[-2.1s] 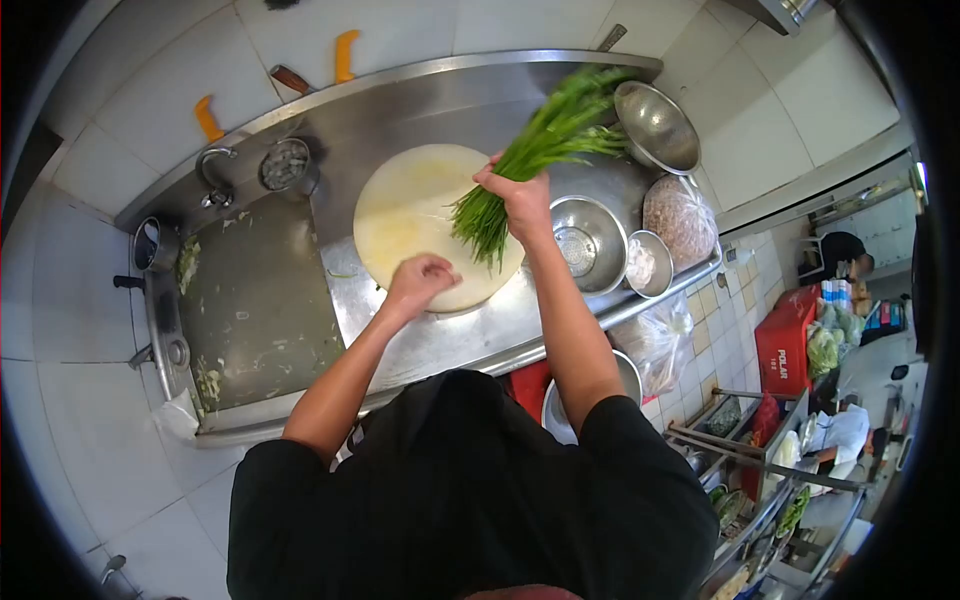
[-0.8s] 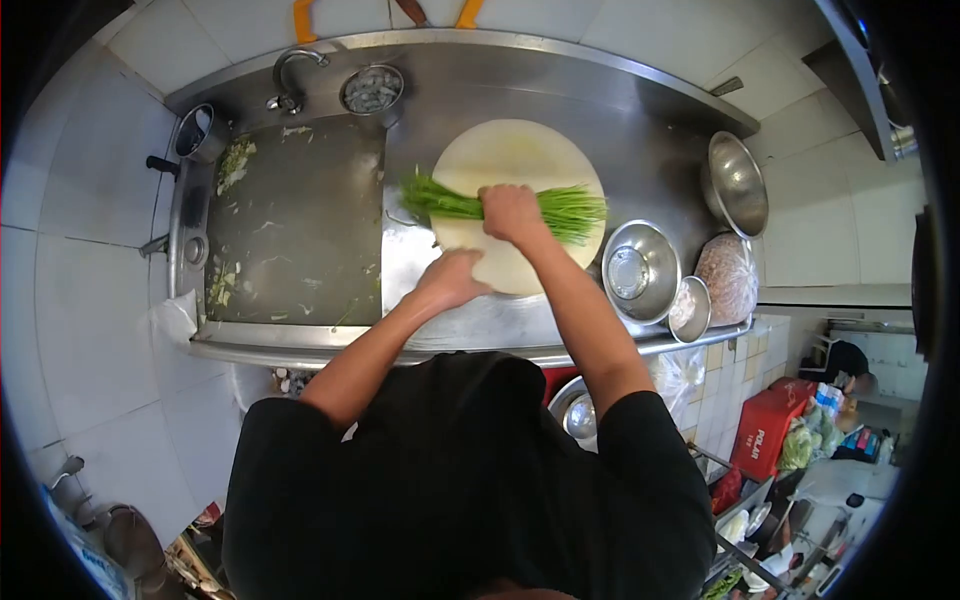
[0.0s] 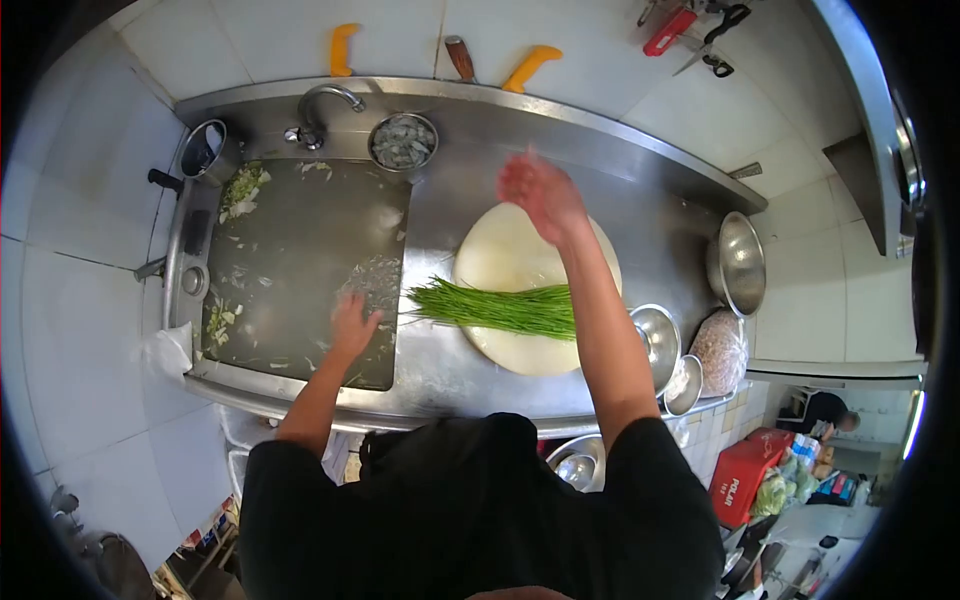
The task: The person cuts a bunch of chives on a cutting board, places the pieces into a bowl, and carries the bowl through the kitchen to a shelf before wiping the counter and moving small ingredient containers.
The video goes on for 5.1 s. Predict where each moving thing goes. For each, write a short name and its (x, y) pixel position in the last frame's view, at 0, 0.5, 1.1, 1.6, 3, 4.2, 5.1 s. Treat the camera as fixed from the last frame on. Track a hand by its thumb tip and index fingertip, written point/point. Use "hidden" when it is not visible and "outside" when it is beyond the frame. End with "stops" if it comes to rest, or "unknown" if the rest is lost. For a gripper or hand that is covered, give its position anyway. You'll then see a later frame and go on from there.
bunch of green chives: (507, 309) (507, 309) (507, 309) (502, 296) (490, 319) (472, 306) (472, 306)
cleaver with wooden handle: (459, 60) (458, 59) (516, 194) (609, 341) (577, 320) (599, 379) (295, 466)
left hand: (378, 315)/(363, 291) (281, 344)/(268, 328) (415, 379)/(407, 368) (563, 341)/(570, 288) (550, 335)/(557, 314) (599, 344)/(591, 319) (230, 441)/(220, 426)
right hand: (532, 149)/(509, 165) (472, 56)/(456, 47) (496, 281)/(497, 257) (586, 389)/(590, 394) (583, 367)/(575, 370) (613, 403)/(591, 431) (360, 484)/(371, 486)

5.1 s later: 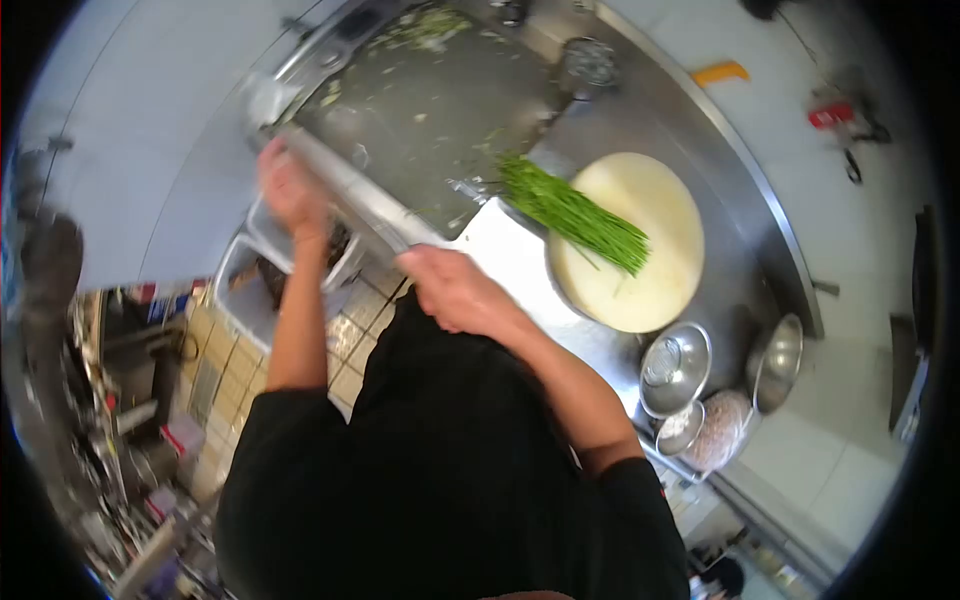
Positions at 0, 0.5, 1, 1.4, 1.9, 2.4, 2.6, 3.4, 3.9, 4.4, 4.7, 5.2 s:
bunch of green chives: (574, 214) (574, 214) (576, 221) (583, 195) (412, 113) (430, 138) (429, 147) (390, 120) (368, 44) (342, 101) (392, 152) (363, 76)
cleaver with wooden handle: (353, 199) (682, 235) (678, 327) (662, 315) (541, 216) (573, 188) (574, 190) (631, 205) (643, 231) (654, 247) (642, 253) (650, 247)
left hand: (291, 157)/(291, 141) (565, 250)/(598, 196) (604, 236)/(605, 231) (604, 212)/(606, 195) (423, 96)/(431, 83) (419, 102)/(452, 91) (432, 113)/(449, 104) (405, 108)/(398, 108) (382, 31)/(374, 29) (357, 76)/(352, 76) (405, 116)/(399, 105) (355, 58)/(346, 59)
right hand: (409, 255)/(406, 278) (654, 299)/(640, 290) (644, 363)/(629, 364) (622, 358)/(637, 355) (537, 292)/(547, 273) (559, 258)/(562, 256) (560, 258)/(563, 257) (601, 277)/(606, 270) (612, 294)/(619, 287) (621, 308)/(622, 304) (613, 313)/(616, 310) (621, 309)/(624, 304)

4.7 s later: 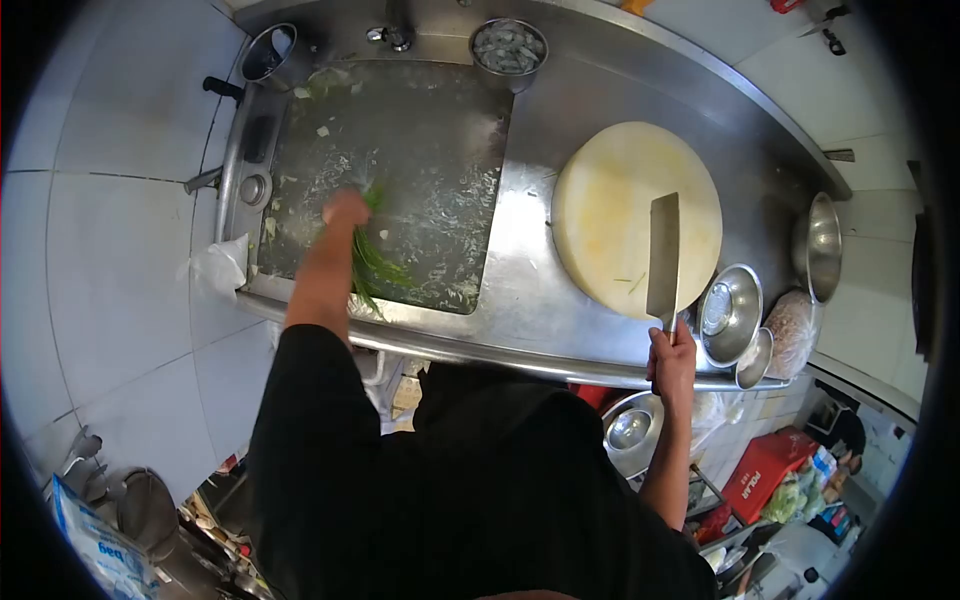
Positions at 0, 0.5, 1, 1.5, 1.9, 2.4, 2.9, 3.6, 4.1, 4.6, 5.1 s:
bunch of green chives: (367, 240) (295, 187) (342, 214) (256, 165) (294, 216) (289, 223) (276, 257) (279, 281) (218, 312) (249, 241) (346, 183)
cleaver with wooden handle: (663, 262) (667, 249) (661, 261) (684, 240) (660, 225) (660, 227) (660, 227) (660, 227) (660, 227) (660, 227) (661, 288)
left hand: (358, 206)/(346, 197) (275, 183)/(268, 186) (348, 213)/(343, 208) (265, 174)/(260, 151) (291, 221)/(290, 208) (289, 243)/(285, 215) (278, 276)/(274, 254) (288, 289)/(280, 271) (210, 327)/(191, 309) (239, 260)/(238, 236) (344, 194)/(353, 161)
right hand: (655, 330)/(657, 320) (661, 320)/(662, 309) (654, 328)/(657, 313) (675, 309)/(687, 289) (658, 291)/(678, 267) (307, 292)/(281, 212) (347, 216)/(342, 202) (264, 301)/(251, 267) (324, 181)/(313, 183) (540, 246)/(550, 223) (650, 363)/(667, 335)

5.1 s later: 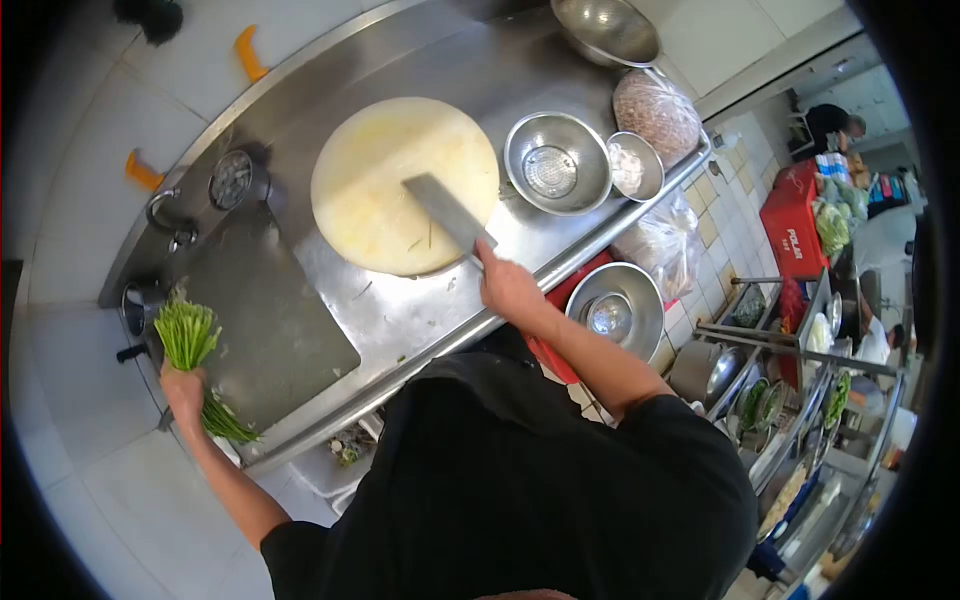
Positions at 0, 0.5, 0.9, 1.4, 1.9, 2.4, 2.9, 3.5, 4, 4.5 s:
bunch of green chives: (192, 357) (307, 203) (401, 210) (396, 216) (396, 217) (389, 216) (392, 218) (388, 221) (391, 219) (393, 215)
cleaver with wooden handle: (451, 216) (460, 203) (524, 200) (453, 193) (435, 175) (479, 219) (429, 213) (449, 233) (397, 233) (423, 261)
left hand: (194, 364)/(187, 343) (309, 220)/(296, 193) (442, 228)/(401, 175) (432, 214)/(407, 181) (422, 213)/(409, 185) (419, 222)/(384, 187) (405, 228)/(384, 204) (385, 249)/(351, 217) (382, 247)/(361, 223) (369, 262)/(334, 232)
right hand: (490, 277)/(483, 243) (500, 272)/(487, 243) (541, 250)/(537, 254) (488, 232)/(483, 239) (461, 210)/(465, 216) (511, 258)/(515, 282) (460, 247)/(464, 256) (483, 276)/(490, 294) (420, 264)/(428, 278) (453, 299)/(460, 312)

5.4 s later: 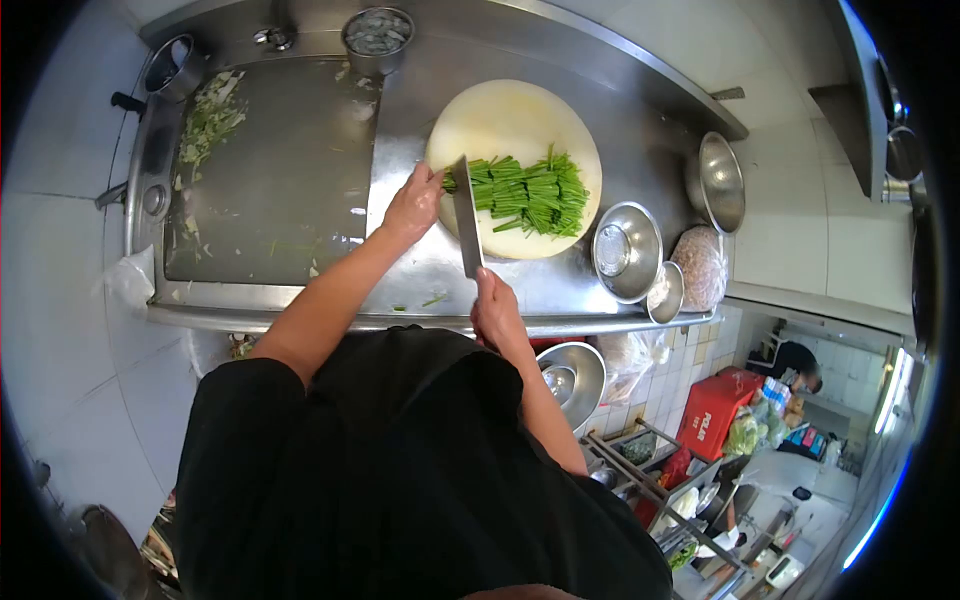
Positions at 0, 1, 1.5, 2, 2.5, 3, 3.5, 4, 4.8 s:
bunch of green chives: (518, 192) (532, 193) (552, 193) (566, 200) (572, 204) (606, 214) (627, 260) (622, 251) (622, 251)
cleaver with wooden handle: (466, 220) (531, 302) (509, 256) (636, 325) (573, 299) (574, 275) (641, 328) (623, 314) (563, 247)
left hand: (441, 193)/(442, 177) (475, 195)/(465, 151) (524, 201)/(521, 164) (651, 265)/(661, 240) (581, 222)/(580, 169) (607, 236)/(616, 201) (641, 254)/(651, 239) (602, 210)/(608, 190) (561, 202)/(557, 193)
right hand: (485, 270)/(474, 284) (563, 334)/(549, 373) (548, 276)/(538, 321) (640, 362)/(616, 385) (599, 331)/(585, 364) (607, 300)/(593, 338) (647, 358)/(624, 378) (632, 354)/(612, 374) (589, 283)/(572, 317)

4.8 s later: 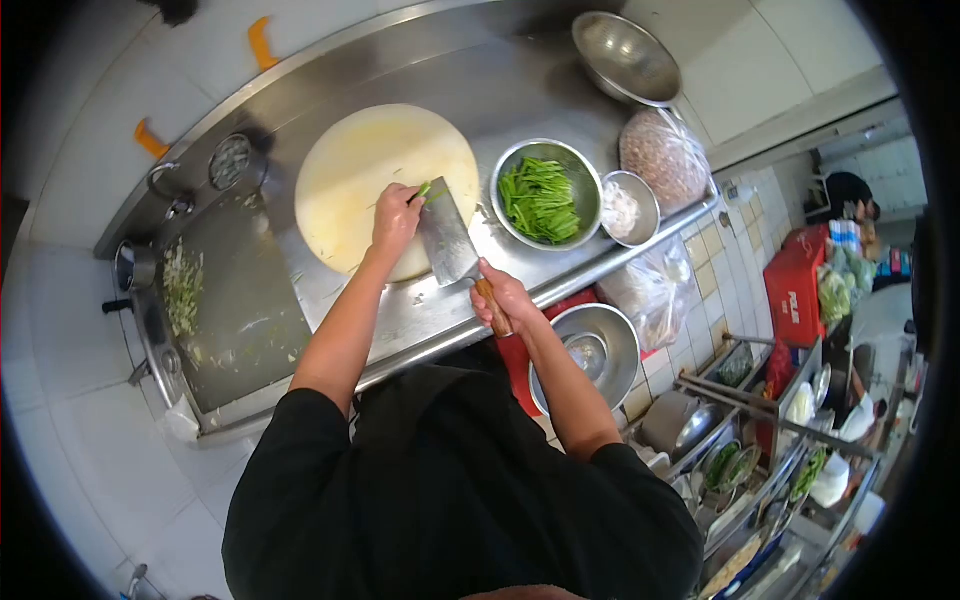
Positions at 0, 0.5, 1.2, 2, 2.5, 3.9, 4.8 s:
bunch of green chives: (540, 199) (540, 199) (540, 199) (527, 205) (569, 285) (615, 570) (752, 474)
cleaver with wooden handle: (450, 238) (587, 254) (434, 195) (411, 199) stops
perforated steel bowl: (546, 195) (546, 195) (546, 195) (534, 202) (574, 287) (614, 558) (739, 471)
left hand: (424, 199)/(420, 192) (506, 180)/(508, 169) (390, 195)/(383, 193) (521, 238)/(523, 238) (530, 314)/(538, 307) (596, 553)/(598, 547) (728, 464)/(726, 461)
right hand: (486, 259)/(485, 303) (608, 295)/(585, 328) (463, 255)/(461, 233) (554, 225)/(553, 202) (584, 314)/(612, 280) (618, 588)/(638, 583) (767, 480)/(769, 481)

